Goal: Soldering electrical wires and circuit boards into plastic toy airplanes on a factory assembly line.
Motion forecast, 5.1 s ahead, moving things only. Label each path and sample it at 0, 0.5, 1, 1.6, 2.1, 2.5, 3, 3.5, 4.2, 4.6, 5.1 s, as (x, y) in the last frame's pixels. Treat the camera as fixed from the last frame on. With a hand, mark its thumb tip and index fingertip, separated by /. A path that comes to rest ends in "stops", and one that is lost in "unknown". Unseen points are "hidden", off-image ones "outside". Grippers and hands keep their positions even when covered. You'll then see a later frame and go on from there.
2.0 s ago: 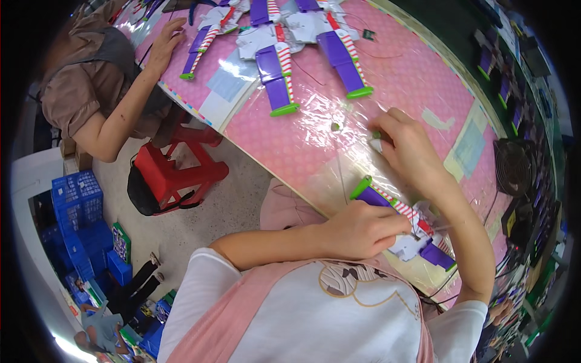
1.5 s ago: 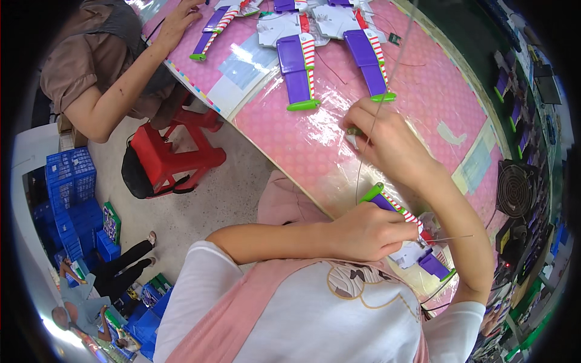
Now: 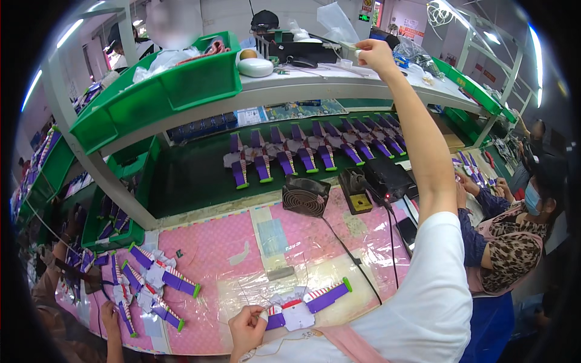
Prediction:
thin silver solder wire: hidden hidden hidden hidden hidden (248, 288) (247, 299) (255, 306) (254, 304) (253, 303) (269, 289)
left hand: (265, 314)/(261, 311) (262, 314)/(260, 312) (263, 313)/(260, 312) (264, 314)/(261, 311) (261, 302)/(258, 297) (261, 300)/(259, 294) (260, 305)/(256, 301) (267, 310)/(262, 303) (263, 312)/(258, 304) (264, 313)/(261, 304) (269, 315)/(267, 308)
right hand: (359, 54)/(355, 48) (350, 55)/(344, 51) (343, 59)/(338, 56) (349, 48)/(345, 46) (320, 275)/(318, 272) (273, 285)/(271, 280) (284, 296)/(281, 293) (280, 305)/(279, 302) stops

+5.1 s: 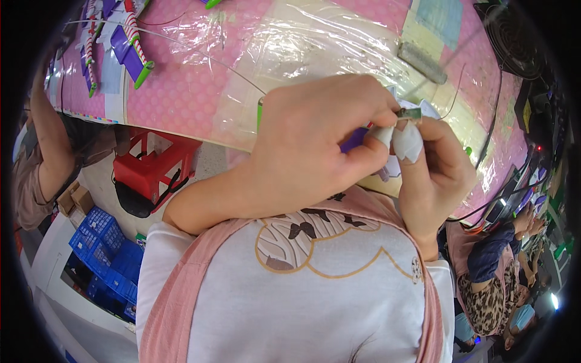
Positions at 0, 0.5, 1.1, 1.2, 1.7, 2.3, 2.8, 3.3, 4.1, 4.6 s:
small green and tan circuit board: (409, 113) (404, 111) (405, 100) (414, 111) (403, 86) (415, 85) (416, 86) (415, 86) (420, 87) (431, 109)
thin silver solder wire: (420, 85) (400, 150) (423, 158) (416, 143) (363, 46) (373, 43) (387, 55) (385, 52) (391, 52) (429, 77)
left hand: (365, 129)/(381, 115) (368, 131)/(392, 117) (375, 124)/(405, 109) (377, 124)/(398, 112) (386, 95)/(384, 78) (403, 98)/(394, 76) (393, 99)/(388, 77) (391, 97)/(385, 79) (392, 96)/(389, 79) (396, 113)/(407, 103)
right hand: (400, 124)/(399, 119) (413, 125)/(403, 120) (422, 100)/(396, 115) (431, 108)/(416, 117) (439, 121)/(438, 116) (433, 119)/(430, 106) (429, 113)/(424, 102) (423, 115)/(422, 108) (419, 109)/(423, 107) (441, 120)/(428, 102)

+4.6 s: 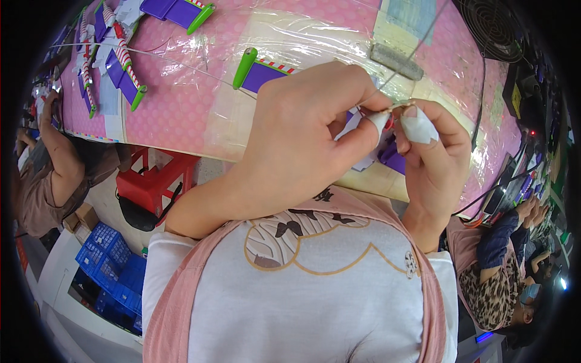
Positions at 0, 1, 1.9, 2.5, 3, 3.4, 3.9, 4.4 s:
small green and tan circuit board: (399, 105) (404, 102) (393, 59) stops
black soldering iron: hidden hidden (536, 107) (451, 111) (447, 110) (444, 110) (446, 111) (546, 145)
thin silver solder wire: (395, 74) (431, 152) (390, 94) (362, 64) (372, 61) (368, 61) (366, 62) hidden
left hand: (366, 114)/(374, 103) (370, 127)/(382, 117) (347, 43)/(341, 32) (335, 66)/(331, 63) (339, 64)/(333, 59) (335, 67)/(327, 62) (333, 65)/(325, 60) (386, 47)/(383, 35)
right hand: (411, 115)/(400, 99) (417, 111)/(401, 101) (547, 117)/(534, 103) (473, 124)/(460, 122) (470, 117)/(455, 115) (468, 118)/(454, 118) (471, 120)/(458, 123) (549, 138)/(541, 138)

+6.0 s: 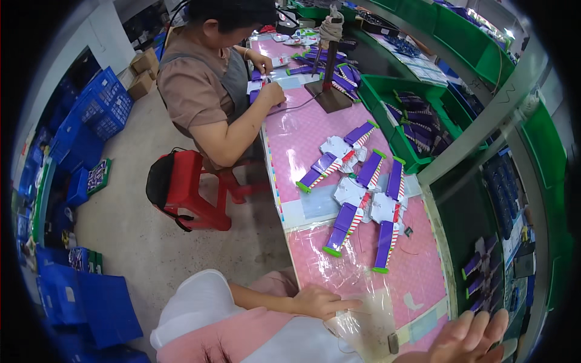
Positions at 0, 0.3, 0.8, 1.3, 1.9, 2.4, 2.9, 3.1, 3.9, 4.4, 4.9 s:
purple and white toy airplane: (388, 211) (388, 211) (388, 211) (388, 211) (388, 211) (388, 211) (388, 211) (388, 211) (388, 211) (394, 318) outside
small green and tan circuit board: hidden hidden hidden hidden hidden hidden hidden hidden hidden (433, 295) (410, 330)
thin silver solder wire: (356, 311) (366, 308) (362, 311) (359, 312) (360, 312) (361, 314) (358, 314) (357, 314) (353, 314) (363, 315) (374, 316)
left hand: (343, 314)/(359, 303) (339, 310)/(362, 300) (339, 312)/(359, 302) (340, 311)/(357, 302) (344, 313)/(357, 304) (342, 315)/(358, 305) (341, 318)/(360, 307) (341, 314)/(357, 306) (331, 312)/(344, 307) (337, 248)/(344, 242) (353, 324)/(350, 321)

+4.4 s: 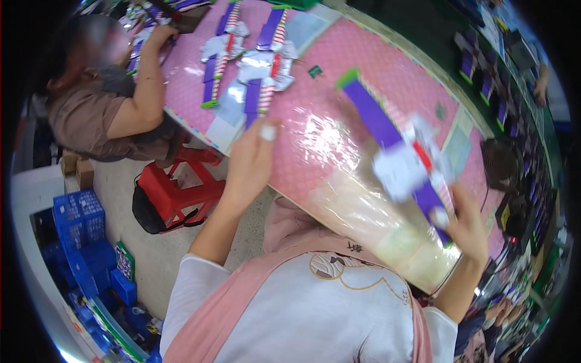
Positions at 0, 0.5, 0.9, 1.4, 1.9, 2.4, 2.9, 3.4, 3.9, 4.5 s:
purple and white toy airplane: (410, 165) (401, 250) (409, 248) (400, 248) (406, 233) (401, 242) (407, 235) stops
small green and tan circuit board: (440, 112) (441, 170) (435, 222) (431, 210) (428, 201) (423, 198) (417, 195) (423, 202) (427, 205) (425, 207)
thin silver solder wire: (371, 182) (383, 176) (394, 170) (403, 194) (409, 212) (411, 195) (412, 173) (414, 188) (410, 183) (408, 187)
left hand: (277, 130)/(284, 118) (368, 200)/(365, 197) (376, 202)/(369, 196) (372, 199)/(367, 190) (410, 213)/(406, 201) (424, 210)/(423, 201) (410, 206)/(414, 190) (406, 206)/(411, 196) (412, 210)/(414, 203) (410, 212)/(413, 204)
right hand: (425, 208)/(430, 184) (411, 216)/(414, 212) (438, 221)/(438, 219) (425, 211)/(425, 210) (402, 245)/(405, 240) (407, 246)/(408, 244) (445, 222)/(443, 215) (423, 220)/(423, 217) (419, 218)/(417, 214) (421, 220)/(417, 216)

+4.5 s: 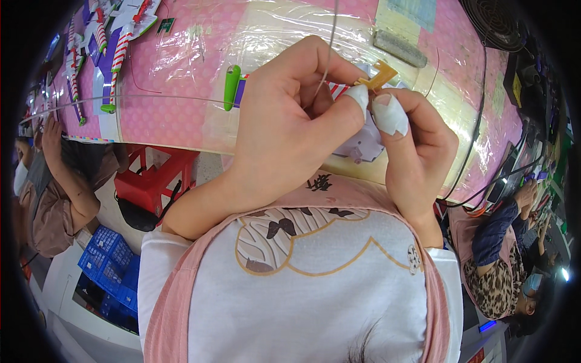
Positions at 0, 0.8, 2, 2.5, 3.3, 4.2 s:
small green and tan circuit board: (378, 76) (381, 80) (398, 78) (395, 78) (401, 64) (407, 69)
thin silver solder wire: (329, 53) (340, 40) hidden (406, 58) hidden (368, 43)
left hand: (351, 93)/(353, 77) (346, 99)/(351, 82) (366, 92)/(387, 71) (366, 78)/(362, 65) (387, 74)/(375, 61) (387, 78)/(381, 62)
right hand: (378, 101)/(373, 96) (383, 98)/(377, 90) (407, 87)/(390, 99) (427, 98)/(427, 95) (413, 91)/(410, 82) (408, 90)/(410, 90)

